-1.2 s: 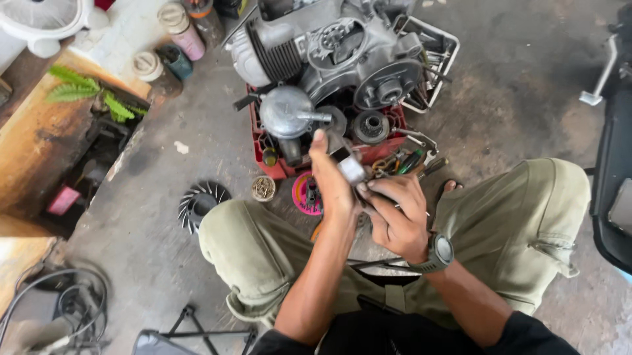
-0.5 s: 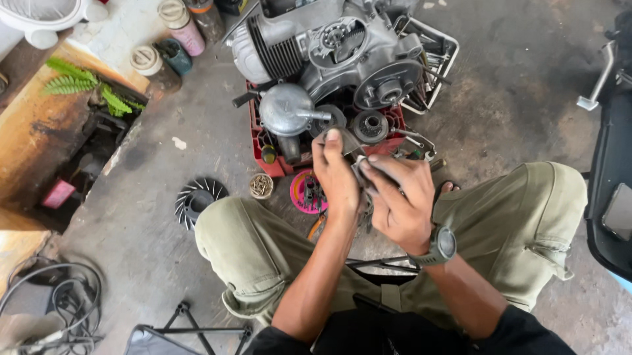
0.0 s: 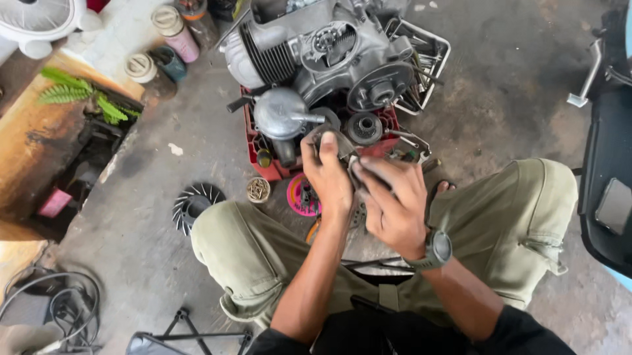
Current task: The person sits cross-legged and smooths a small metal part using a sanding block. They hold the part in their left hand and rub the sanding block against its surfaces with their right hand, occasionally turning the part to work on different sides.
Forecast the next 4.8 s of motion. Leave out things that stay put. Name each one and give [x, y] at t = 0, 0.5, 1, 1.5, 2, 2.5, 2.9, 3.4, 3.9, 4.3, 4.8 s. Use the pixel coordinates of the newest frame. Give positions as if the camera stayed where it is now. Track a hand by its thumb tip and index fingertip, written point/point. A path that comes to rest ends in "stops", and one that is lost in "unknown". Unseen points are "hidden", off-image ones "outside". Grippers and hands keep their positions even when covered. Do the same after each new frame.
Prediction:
reddish-brown sanding block: [357, 173] [361, 178] [359, 180] [362, 177] [362, 175] [364, 174] [363, 182] [360, 185] [361, 187] [355, 177] [352, 179]
left hand: [327, 134]/[324, 131] [331, 135]/[326, 132] [327, 138]/[326, 131] [334, 139]/[332, 132] [333, 137]/[327, 132] [332, 138]/[326, 132] [325, 136]/[331, 137] [324, 134]/[334, 141] [330, 135]/[324, 131] [332, 137]/[324, 130] [326, 137]/[319, 130]
right hand: [359, 187]/[353, 166] [365, 190]/[355, 172] [364, 192]/[356, 174] [365, 186]/[359, 168] [367, 183]/[363, 168] [370, 183]/[361, 165] [370, 194]/[359, 179] [367, 197]/[355, 180] [365, 200]/[358, 183] [360, 190]/[353, 172] [357, 192]/[348, 174]

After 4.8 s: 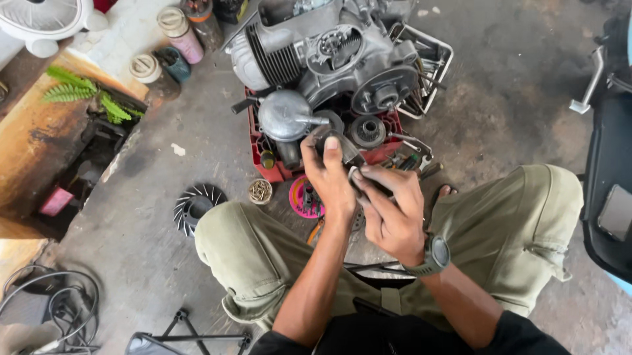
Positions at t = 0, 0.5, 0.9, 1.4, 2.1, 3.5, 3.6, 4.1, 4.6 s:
reddish-brown sanding block: [357, 181] [373, 190] [376, 188] [375, 187] [378, 186] [374, 185] [376, 187] [375, 195] [374, 186]
left hand: [330, 139]/[323, 132] [332, 139]/[322, 131] [338, 139]/[324, 130] [348, 143]/[322, 128] [352, 143]/[328, 131] [346, 142]/[322, 130] [344, 140]/[321, 130] [328, 137]/[323, 135] [338, 134]/[326, 134]
right hand: [362, 194]/[354, 176] [373, 183]/[380, 170] [376, 179]/[383, 167] [375, 179]/[380, 175] [375, 177]/[379, 179] [370, 174]/[378, 180] [369, 181]/[377, 187] [362, 183]/[367, 189] [369, 173]/[374, 178]

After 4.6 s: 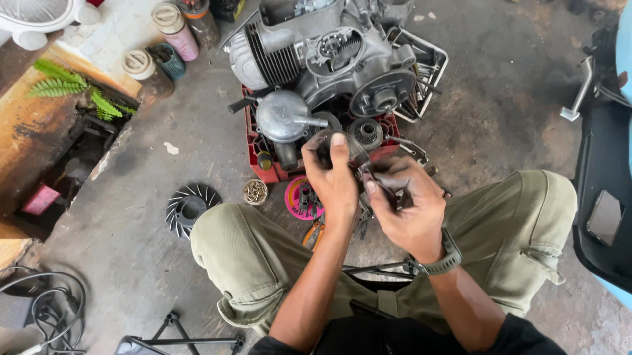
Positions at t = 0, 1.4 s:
small grey metal part: [347, 154] [358, 165]
reddish-brown sanding block: [376, 187] [398, 201]
left hand: [338, 135]/[326, 135] [334, 139]/[350, 124]
right hand: [371, 175]/[377, 179] [394, 190]/[399, 183]

